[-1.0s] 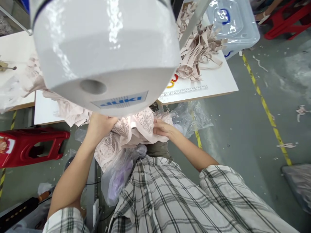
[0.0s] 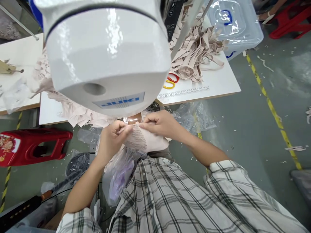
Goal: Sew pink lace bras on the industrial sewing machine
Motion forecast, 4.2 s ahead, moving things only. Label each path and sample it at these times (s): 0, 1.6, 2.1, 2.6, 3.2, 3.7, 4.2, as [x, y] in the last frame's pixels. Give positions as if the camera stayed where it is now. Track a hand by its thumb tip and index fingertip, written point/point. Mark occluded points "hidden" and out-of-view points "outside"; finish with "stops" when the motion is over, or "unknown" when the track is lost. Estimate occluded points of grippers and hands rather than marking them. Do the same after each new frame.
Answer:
pink lace bra: [145, 138] [142, 129] [159, 123] [143, 139] stops
pink lace bra: hidden hidden [111, 145] [112, 157] [114, 155] [121, 159] [171, 151]
right hand: [138, 126]/[146, 130] [139, 131]/[143, 118] [175, 121]/[174, 120] [165, 125]/[169, 116] [124, 167]/[113, 159] [124, 175]/[121, 167] [183, 185]/[173, 165]

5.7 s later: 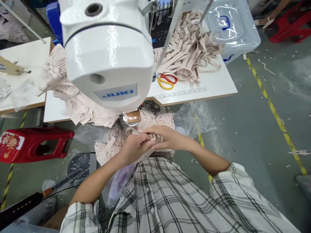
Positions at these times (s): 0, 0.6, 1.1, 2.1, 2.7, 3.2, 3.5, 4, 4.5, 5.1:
pink lace bra: [145, 139] [135, 128] [135, 144] stops
black thread snips on red ribbon: hidden hidden hidden hidden [191, 109] [201, 119] [145, 128] [145, 126] [178, 114] hidden
left hand: [151, 141]/[147, 148] [124, 115]/[116, 124] [114, 138]/[112, 140] [132, 128]/[135, 126] [132, 121]/[132, 122] [133, 122]/[133, 122] [134, 122]/[134, 123] [136, 124]/[136, 126] [129, 111]/[127, 121] [129, 111]/[126, 121]
right hand: [150, 150]/[143, 134] [135, 113]/[141, 117] [146, 117]/[150, 113] [153, 113]/[156, 117] [201, 98]/[190, 108] [192, 118]/[189, 115] [149, 124]/[141, 136] [149, 120]/[143, 131] [176, 115]/[176, 113] [175, 116]/[175, 110]

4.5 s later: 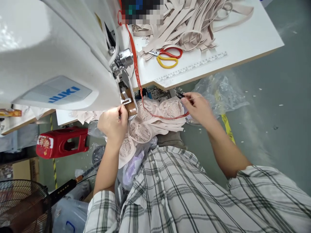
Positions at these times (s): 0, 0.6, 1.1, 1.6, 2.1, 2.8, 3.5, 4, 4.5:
pink lace bra: [134, 138] [134, 138] [134, 138] [134, 138] [134, 138] [134, 138] [134, 139] [121, 149] [151, 146]
left hand: [120, 106]/[121, 116] [120, 106]/[120, 117] [119, 106]/[120, 114] [119, 105]/[121, 114] [123, 104]/[119, 110] [121, 109]/[120, 111] [115, 155]/[114, 155] [112, 153]/[114, 150] [131, 138]/[132, 142]
right hand: [181, 99]/[181, 96] [180, 100]/[181, 92] [177, 102]/[175, 95] [175, 104]/[174, 97] [134, 103]/[125, 99] [124, 97]/[125, 101] [141, 124]/[141, 120] [129, 153]/[128, 146] [155, 145]/[159, 136]

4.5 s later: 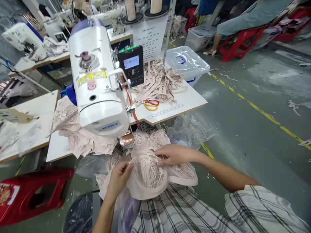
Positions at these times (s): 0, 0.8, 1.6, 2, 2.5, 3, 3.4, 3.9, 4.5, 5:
pink lace bra: [151, 173] [136, 151] [135, 152] [139, 149] [145, 155] [134, 150] [135, 148] [135, 149] [136, 146] [146, 150]
left hand: [133, 164]/[133, 170] [124, 141]/[118, 151] [118, 141]/[114, 149] [119, 140]/[114, 150] [168, 191]/[166, 164] [123, 140]/[113, 148] [122, 136]/[117, 137] [119, 136]/[114, 139] [120, 136]/[119, 134] [134, 156]/[132, 147]
right hand: [155, 167]/[156, 161] [132, 136]/[141, 140] [146, 157]/[145, 158] [154, 149]/[154, 152] [160, 181]/[162, 188] [132, 139]/[138, 140] [129, 137]/[136, 135] [134, 136]/[134, 130] [147, 141]/[145, 139] [152, 143]/[151, 142]

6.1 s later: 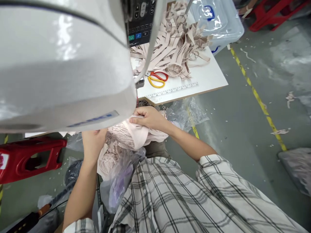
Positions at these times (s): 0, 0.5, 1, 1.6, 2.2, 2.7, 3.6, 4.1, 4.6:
pink lace bra: [129, 134] [137, 129] [158, 145] [169, 126] [180, 124] [181, 123] [148, 134] [136, 147] [145, 142]
pink lace bra: [109, 161] [109, 161] [109, 161] [109, 161] [109, 161] [109, 161] [109, 161] [101, 171] [100, 188]
left hand: [107, 123]/[105, 123] [146, 149]/[129, 133] unknown
right hand: [129, 120]/[139, 122] [145, 123]/[149, 128] [158, 137]/[157, 142] [169, 119]/[168, 114] [182, 118]/[182, 118] [181, 121]/[180, 113] [148, 127]/[146, 115] [134, 141]/[136, 126] [117, 185]/[110, 168]

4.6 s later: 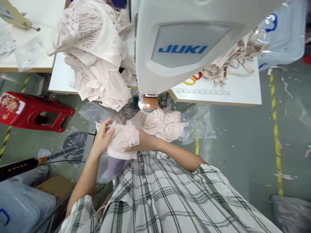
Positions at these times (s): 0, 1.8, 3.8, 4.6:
pink lace bra: [122, 139] [148, 117] [150, 113] [148, 112]
left hand: [114, 129]/[115, 126] [135, 96]/[128, 102] [146, 93]/[135, 89] [141, 90]/[137, 86]
right hand: [124, 152]/[119, 137] [163, 128]/[158, 129] [155, 98]/[158, 95] [171, 107]/[158, 106]

